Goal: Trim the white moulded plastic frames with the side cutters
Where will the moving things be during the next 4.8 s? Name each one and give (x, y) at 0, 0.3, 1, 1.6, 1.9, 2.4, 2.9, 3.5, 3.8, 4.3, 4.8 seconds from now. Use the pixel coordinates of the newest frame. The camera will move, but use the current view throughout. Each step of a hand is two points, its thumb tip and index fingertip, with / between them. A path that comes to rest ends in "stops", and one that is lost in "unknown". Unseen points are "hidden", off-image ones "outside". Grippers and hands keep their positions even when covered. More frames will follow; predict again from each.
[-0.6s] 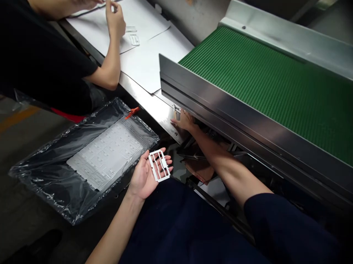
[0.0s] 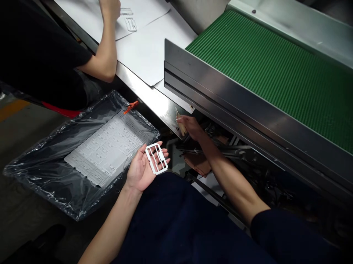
white moulded plastic frame: (157, 158) (165, 162) (189, 179) (202, 194) (201, 198) (194, 214) (206, 226) (209, 230) (204, 224) (200, 208) (197, 207)
side cutters with tan handles: (180, 123) (187, 168) (211, 179) (218, 191) (214, 193) (203, 200) (216, 211) (225, 221) (223, 211) (221, 199) (220, 202)
left hand: (149, 147)/(162, 143) (158, 150)/(171, 147) (184, 165)/(196, 162) (202, 184)/(200, 180) (204, 189)/(199, 188) (205, 201)/(197, 203) (211, 209)/(201, 212) (212, 211)/(207, 215) (216, 204)/(208, 207) (208, 183)/(216, 198) (208, 185)/(213, 196)
right hand: (177, 118)/(176, 121) (192, 165)/(181, 164) (201, 192)/(204, 184) (208, 201)/(214, 195) (205, 204)/(209, 196) (197, 212)/(198, 205) (229, 225)/(224, 212) (245, 232)/(243, 228) (237, 222)/(241, 222) (231, 212)/(229, 200) (234, 212)/(229, 202)

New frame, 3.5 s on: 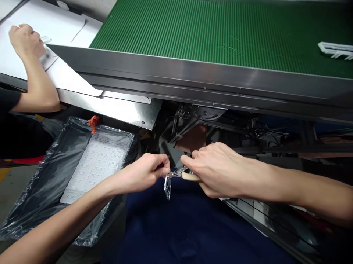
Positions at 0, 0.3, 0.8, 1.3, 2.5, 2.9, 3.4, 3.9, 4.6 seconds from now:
white moulded plastic frame: (168, 186) (164, 184) (165, 175) (164, 176) (164, 168) (158, 152) (160, 153) (163, 154) (157, 163)
side cutters with tan handles: (184, 174) (187, 168) (188, 160) (188, 163) (218, 140) (313, 107) outside outside (205, 136)
white moulded plastic frame: (336, 50) (336, 50) (336, 50) (336, 50) (336, 50) (336, 50) (336, 50) (347, 10) (176, 147)
left hand: (169, 171)/(164, 176) (169, 164)/(167, 170) (166, 152)/(179, 161) (166, 153)/(180, 161) (162, 147)/(178, 150) (168, 153)/(169, 151) unknown
right hand: (200, 173)/(196, 171) (199, 170)/(201, 168) (198, 166)/(193, 157) (199, 165)/(195, 159) (212, 148)/(213, 144) (287, 121)/(287, 119) outside (352, 30)/outside (194, 147)/(197, 144)

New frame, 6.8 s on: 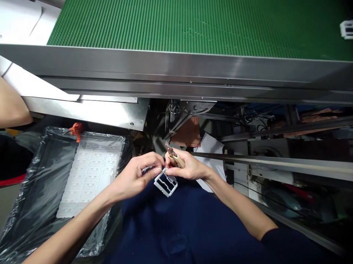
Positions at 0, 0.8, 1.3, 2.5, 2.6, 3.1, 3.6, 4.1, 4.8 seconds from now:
white moulded plastic frame: hidden hidden hidden (164, 176) (163, 176) (165, 178) (166, 180) (167, 179) (177, 164)
side cutters with tan handles: (174, 156) (185, 170) (184, 171) (193, 160) (194, 160) (201, 163) (202, 166) (204, 162) (195, 159)
white moulded plastic frame: (166, 183) (167, 185) (169, 187) (173, 177) (174, 178) (178, 180) (179, 181) (180, 179) (185, 158)
left hand: (163, 169)/(162, 174) (166, 167)/(164, 173) (169, 169)/(167, 175) (173, 154)/(184, 163) (175, 156)/(185, 164) (180, 162)/(187, 167) (182, 162)/(188, 168) (182, 161)/(189, 167) (179, 144)/(184, 142)
right hand: (166, 175)/(170, 166) (193, 175)/(196, 170) (201, 172)/(200, 171) (204, 163)/(198, 156) (205, 163)/(200, 157) (208, 168)/(207, 162) (209, 170)/(212, 166) (208, 165)/(214, 166) (187, 164)/(191, 157)

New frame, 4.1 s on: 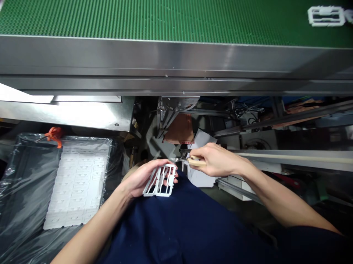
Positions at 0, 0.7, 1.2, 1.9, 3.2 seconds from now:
white moulded plastic frame: (152, 182) (163, 165) (174, 174) (153, 176) (83, 226)
side cutters with tan handles: (190, 161) (182, 158) (189, 162) (184, 162) (98, 90)
white moulded plastic frame: (166, 180) (172, 157) (182, 162) (177, 161) (98, 93)
left hand: (167, 162)/(175, 167) (164, 143)/(169, 141) (178, 152)/(177, 152) (157, 158)/(159, 156) (92, 207)/(86, 210)
right hand: (194, 164)/(200, 164) (173, 164)/(178, 156) (181, 169)/(186, 161) (181, 153)/(175, 163) (99, 102)/(103, 88)

